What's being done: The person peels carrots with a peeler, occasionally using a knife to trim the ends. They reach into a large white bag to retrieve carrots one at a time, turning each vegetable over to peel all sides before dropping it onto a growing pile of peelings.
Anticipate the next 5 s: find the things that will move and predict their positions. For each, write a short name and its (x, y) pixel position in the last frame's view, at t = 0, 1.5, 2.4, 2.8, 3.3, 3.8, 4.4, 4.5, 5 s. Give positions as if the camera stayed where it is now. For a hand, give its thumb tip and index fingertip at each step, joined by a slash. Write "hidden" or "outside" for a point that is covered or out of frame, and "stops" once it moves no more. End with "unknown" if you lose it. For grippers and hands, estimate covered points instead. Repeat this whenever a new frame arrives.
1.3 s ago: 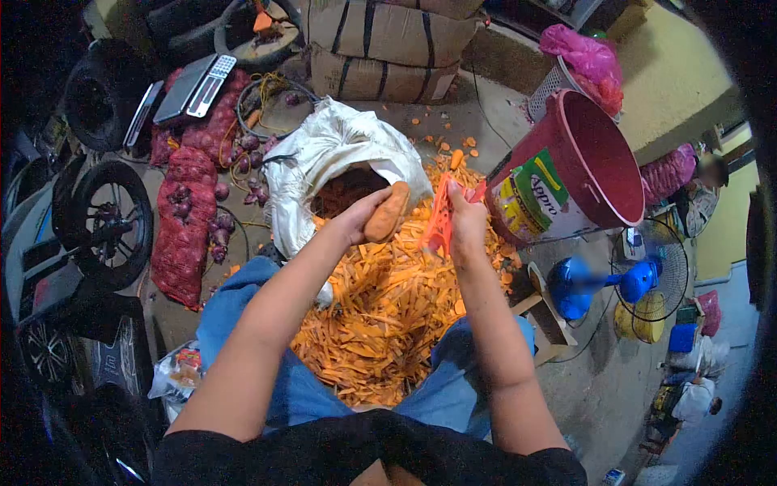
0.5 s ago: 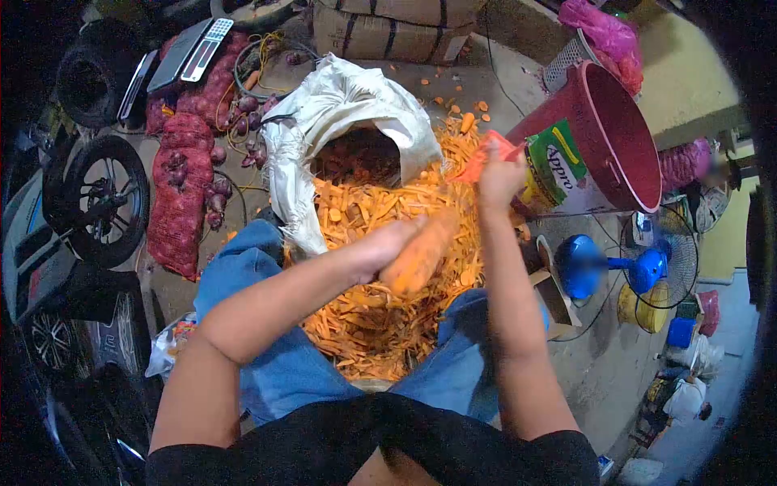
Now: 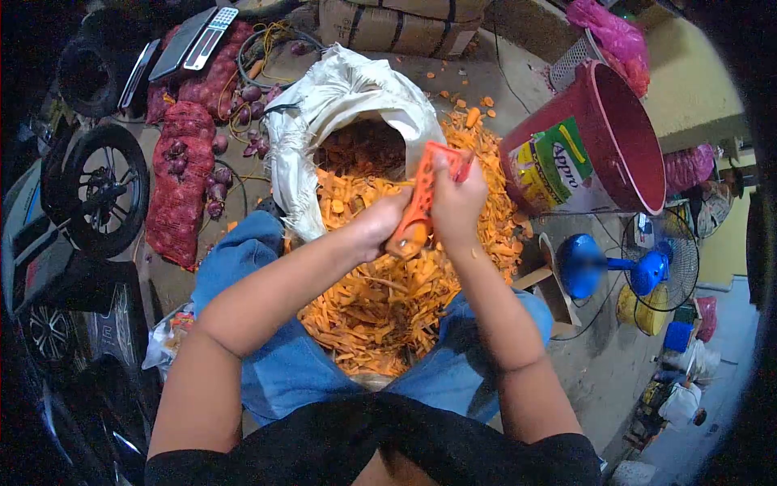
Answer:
orange carrot: (410, 236) (411, 218) (409, 234) (412, 218) (417, 221) (418, 229) (427, 240) (427, 231) (423, 223)
orange plastic peeler: (424, 194) (476, 165) (425, 195) (472, 167) (502, 161) (521, 159) (506, 158) (521, 160) (490, 162)
red-handled knife: (466, 166) (548, 153) (473, 161) (534, 146) (560, 153) (572, 157) (544, 154) (568, 160) (533, 151)
left hand: (408, 183)/(434, 197) (411, 180)/(434, 195) (417, 186)/(437, 199) (418, 188)/(434, 207) (422, 196)/(438, 213) (427, 201)/(442, 218) (431, 205)/(446, 220) (428, 201)/(445, 215) (420, 194)/(440, 211)
right hand: (438, 157)/(446, 162) (503, 138)/(499, 140) (447, 161)/(453, 162) (495, 143)/(490, 143) (525, 142)/(519, 148) (545, 144)/(541, 152) (529, 143)/(527, 149) (539, 149)/(534, 152) (511, 143)/(507, 149)

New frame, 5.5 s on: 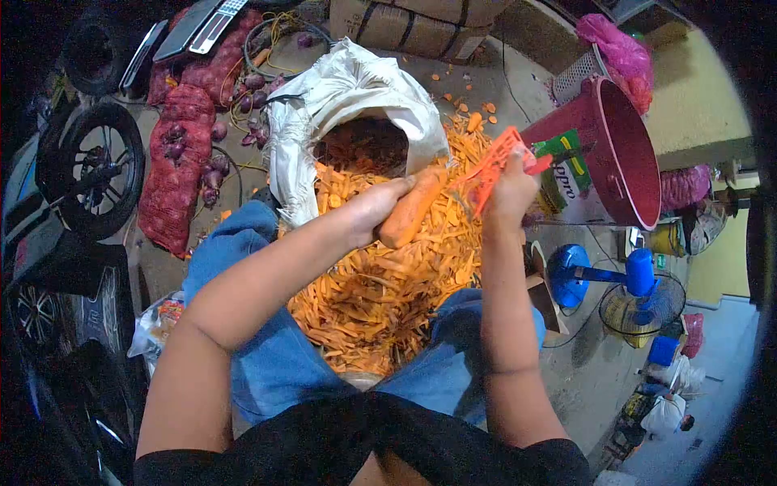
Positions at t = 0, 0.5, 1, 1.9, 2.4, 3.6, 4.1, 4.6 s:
orange carrot: (412, 208) (417, 226) (410, 232) (426, 233) (437, 250) (432, 240) (431, 237) (426, 230)
orange plastic peeler: (492, 168) (467, 171) (430, 192) (511, 166) (514, 167) (522, 168) (514, 166) (498, 166)
red-handled knife: (550, 159) (512, 159) (484, 158) (554, 164) (549, 166) (567, 173) (554, 169) (543, 164)
left hand: (413, 178)/(430, 190) (420, 194)/(437, 211) (412, 188)/(433, 204) (428, 204)/(444, 222) (440, 215)/(454, 232) (434, 209)/(449, 233) (437, 206)/(449, 227) (428, 198)/(446, 213)
right hand: (520, 150)/(508, 153) (496, 150)/(492, 155) (462, 152)/(458, 158) (533, 155)/(524, 161) (538, 155)/(534, 161) (547, 161)/(536, 165) (538, 156)/(531, 161) (523, 152)/(517, 154)

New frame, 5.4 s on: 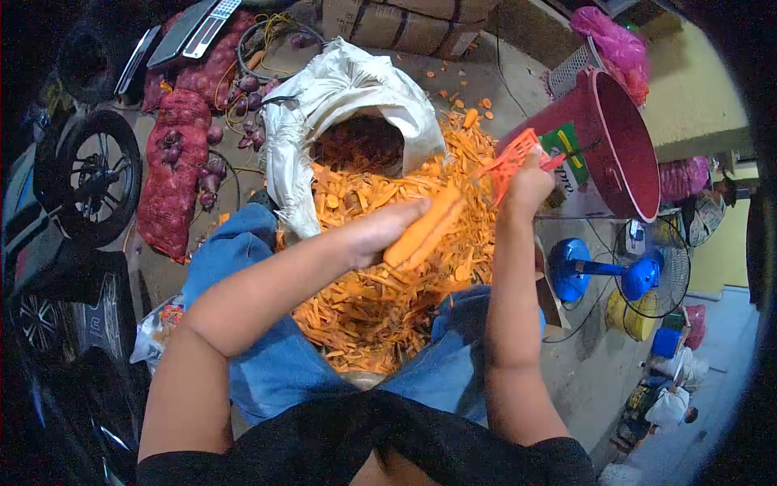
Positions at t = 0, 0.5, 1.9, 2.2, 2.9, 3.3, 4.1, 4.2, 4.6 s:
orange carrot: (424, 228) (414, 226) (409, 211) (404, 221) (427, 241) (402, 205) (421, 233) (412, 216) (406, 226)
orange plastic peeler: (510, 160) (430, 191) (497, 156) (417, 181) (488, 161) (437, 171) (498, 161) (493, 158) (420, 186)
red-handled knife: (565, 157) (487, 165) (544, 148) (475, 151) (526, 152) (498, 141) (538, 155) (539, 147) (475, 155)
left hand: (430, 204)/(444, 223) (415, 179)/(441, 191) (414, 187)/(431, 206) (404, 170)/(431, 179) (431, 210)/(448, 227) (404, 176)/(430, 189) (425, 207)/(440, 224) (414, 189)/(432, 207) (404, 180)/(431, 191)
right hand: (536, 150)/(524, 153) (464, 154)/(457, 160) (519, 143)/(508, 153) (448, 144)/(440, 153) (512, 145)/(508, 154) (466, 135)/(456, 147) (515, 147)/(508, 155) (513, 141)/(502, 149) (452, 149)/(444, 155)

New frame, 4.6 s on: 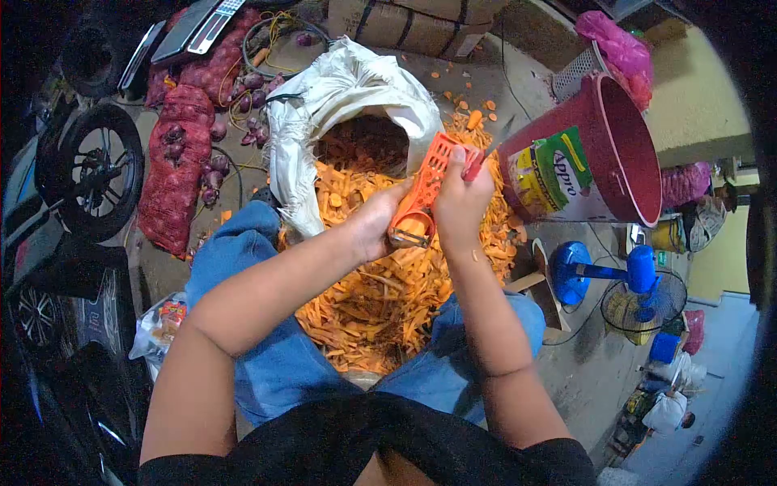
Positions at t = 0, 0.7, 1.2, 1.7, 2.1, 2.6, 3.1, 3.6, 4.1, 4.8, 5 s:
orange carrot: (412, 226) (425, 225) (418, 213) (420, 236) (435, 241) (408, 200) (417, 219) (429, 227) (432, 238) (407, 199) (407, 190)
orange plastic peeler: (427, 186) (488, 167) (511, 171) (447, 187) (489, 163) (485, 153) (434, 180) (468, 157) (495, 163) (467, 213) (444, 241)
red-handled knife: (482, 157) (523, 161) (579, 171) (498, 160) (531, 150) (526, 144) (493, 149) (512, 140) (533, 154) (491, 183) (428, 197)
left hand: (411, 180)/(437, 192) (430, 199)/(445, 217) (413, 188)/(435, 206) (423, 192)/(446, 210) (433, 210)/(450, 235) (406, 171)/(424, 192) (418, 175)/(442, 191) (426, 194)/(450, 216) (431, 209)/(445, 233) (430, 225)/(422, 188) (426, 219)/(426, 183)
right hand: (460, 150)/(452, 156) (510, 153)/(503, 166) (538, 153)/(525, 153) (472, 154)/(476, 161) (509, 146)/(507, 157) (509, 137)/(506, 139) (462, 145)/(459, 149) (493, 134)/(491, 145) (517, 147)/(513, 158) (479, 186)/(490, 191) (441, 211)/(461, 208)

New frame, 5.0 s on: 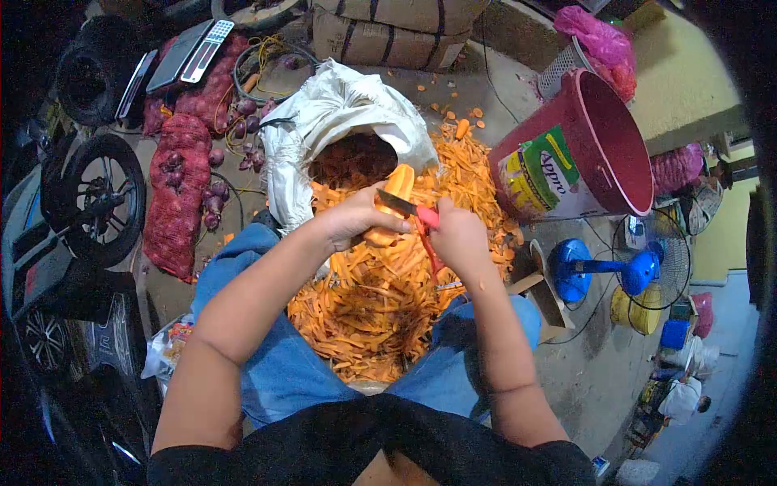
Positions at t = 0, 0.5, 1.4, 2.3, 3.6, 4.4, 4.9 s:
orange carrot: (391, 204) (396, 204) (390, 175) (401, 191) (402, 175) (402, 206) hidden
orange plastic peeler: (431, 249) (426, 248) (425, 226) (410, 231) (417, 221) (424, 236) (462, 227)
red-handled knife: (413, 209) (411, 208) (422, 185) (424, 172) (424, 181) (449, 178) (467, 191)
left hand: (410, 229)/(409, 196) (407, 241)/(411, 200) (399, 190)/(388, 173) (409, 208)/(410, 181) (392, 187)/(394, 172) (388, 217)/(393, 194) (367, 221)/(367, 199)
right hand: (425, 221)/(445, 217) (422, 215)/(440, 214) (428, 208)/(442, 201) (401, 185)/(391, 180) (425, 195)/(430, 191) (422, 195)/(416, 197) (461, 202)/(465, 205)

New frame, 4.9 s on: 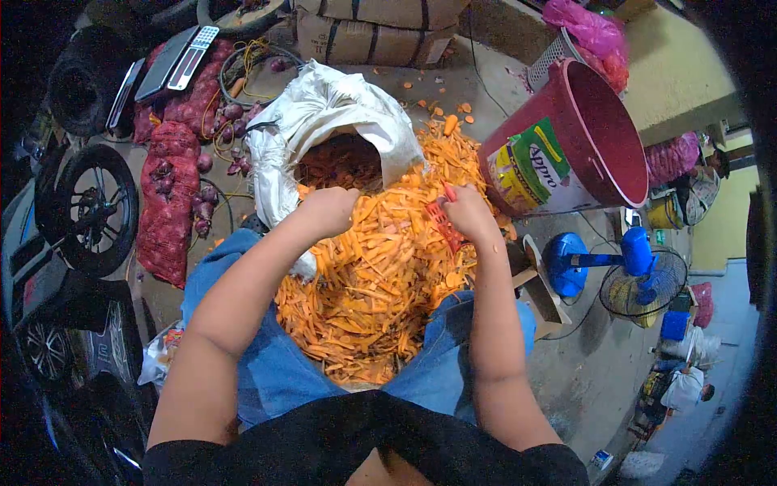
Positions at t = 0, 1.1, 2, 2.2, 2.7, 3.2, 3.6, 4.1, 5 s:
orange plastic peeler: (444, 226) (507, 189) (445, 188) (436, 182) (439, 181) (440, 179) (445, 187) (450, 187) (424, 216)
red-handled knife: (448, 188) (541, 175) (464, 160) (452, 158) (451, 163) (452, 164) (457, 170) (466, 167) (480, 187)
orange carrot: hidden hidden hidden hidden hidden hidden hidden (347, 162) (389, 240)
left hand: (347, 223)/(347, 201) (352, 228)/(349, 213) (346, 174)/(343, 175) (357, 162)/(354, 156) (361, 151)/(357, 145) (363, 152)/(359, 147) (366, 149)/(362, 145) (360, 122)/(364, 128) (395, 212)/(420, 221)
right hand: (441, 200)/(447, 203) (528, 166)/(530, 164) (452, 164)/(457, 168) (441, 161)/(447, 166) (442, 163)/(448, 166) (450, 173)/(448, 164) (451, 179)/(452, 170) (455, 169)/(459, 173) (450, 181)/(438, 192)

